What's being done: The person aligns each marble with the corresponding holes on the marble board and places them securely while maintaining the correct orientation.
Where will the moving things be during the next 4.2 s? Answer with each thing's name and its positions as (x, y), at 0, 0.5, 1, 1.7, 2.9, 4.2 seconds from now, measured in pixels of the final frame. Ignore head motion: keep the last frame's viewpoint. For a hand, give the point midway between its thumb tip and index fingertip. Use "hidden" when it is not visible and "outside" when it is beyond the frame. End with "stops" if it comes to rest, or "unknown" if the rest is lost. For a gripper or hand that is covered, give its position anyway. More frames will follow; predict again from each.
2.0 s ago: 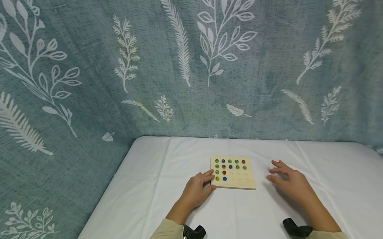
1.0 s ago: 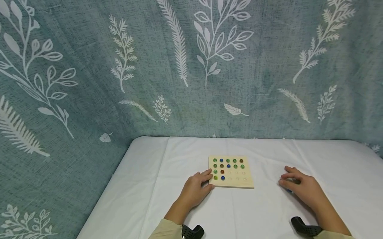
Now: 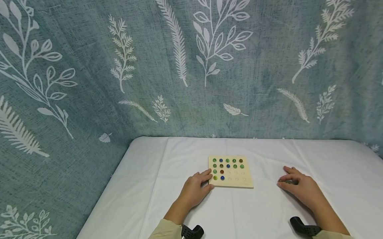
amber glass marble: (279, 182) (273, 174) (250, 167) (231, 163) (229, 172) (229, 172)
right hand: (278, 178) (273, 171) (250, 166) (234, 160) (230, 170) (256, 168)

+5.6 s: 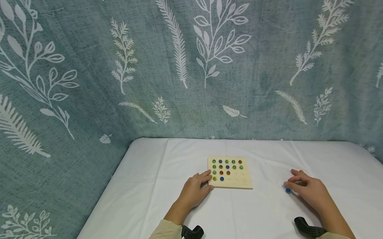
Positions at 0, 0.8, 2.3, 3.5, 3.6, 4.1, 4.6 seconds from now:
dark green glass marble: (285, 184) (282, 184) (278, 176) (239, 170) (238, 170) (236, 171) (235, 173)
right hand: (286, 178) (284, 181) (278, 173) (242, 167) (242, 167) (239, 169) (238, 171)

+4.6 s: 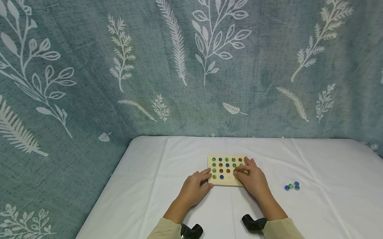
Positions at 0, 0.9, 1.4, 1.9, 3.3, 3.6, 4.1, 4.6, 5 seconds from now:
blue glass marble: (296, 183) (296, 183) (296, 183) (296, 183) hidden hidden (295, 178) (293, 175) (273, 166)
right hand: (238, 169) (246, 162) (270, 164) (297, 171) (297, 179) (299, 178) (297, 177) (294, 173) (274, 165)

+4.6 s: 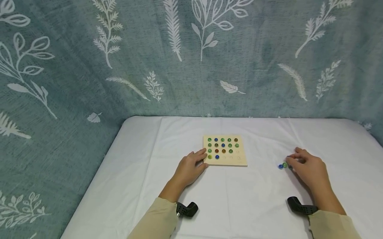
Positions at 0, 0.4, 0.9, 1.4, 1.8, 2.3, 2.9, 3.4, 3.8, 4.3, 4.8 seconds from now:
blue glass marble: (288, 157) (270, 149) (246, 146) (239, 151) stops
right hand: (290, 155) (271, 147) (248, 144) (241, 149) (241, 150) (241, 150) (241, 150) (247, 152) (271, 158) (280, 166) (279, 167)

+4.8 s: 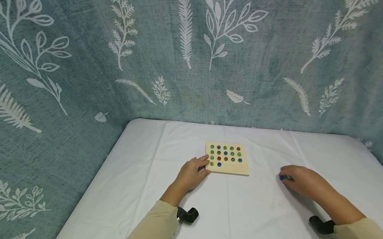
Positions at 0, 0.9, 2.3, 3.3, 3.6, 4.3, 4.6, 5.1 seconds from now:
blue glass marble: (282, 177) (250, 162) (226, 165) stops
right hand: (282, 178) (251, 163) (230, 166) (272, 164) (283, 168) (282, 174) stops

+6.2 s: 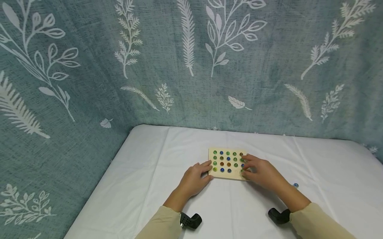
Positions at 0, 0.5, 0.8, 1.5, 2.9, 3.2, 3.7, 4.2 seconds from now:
light blue glass marble: hidden hidden hidden hidden (296, 184) (295, 184) (281, 177) (251, 172)
right hand: (245, 170) (240, 172) (239, 172) (246, 170) (295, 184) (294, 183) (280, 176) (253, 171)

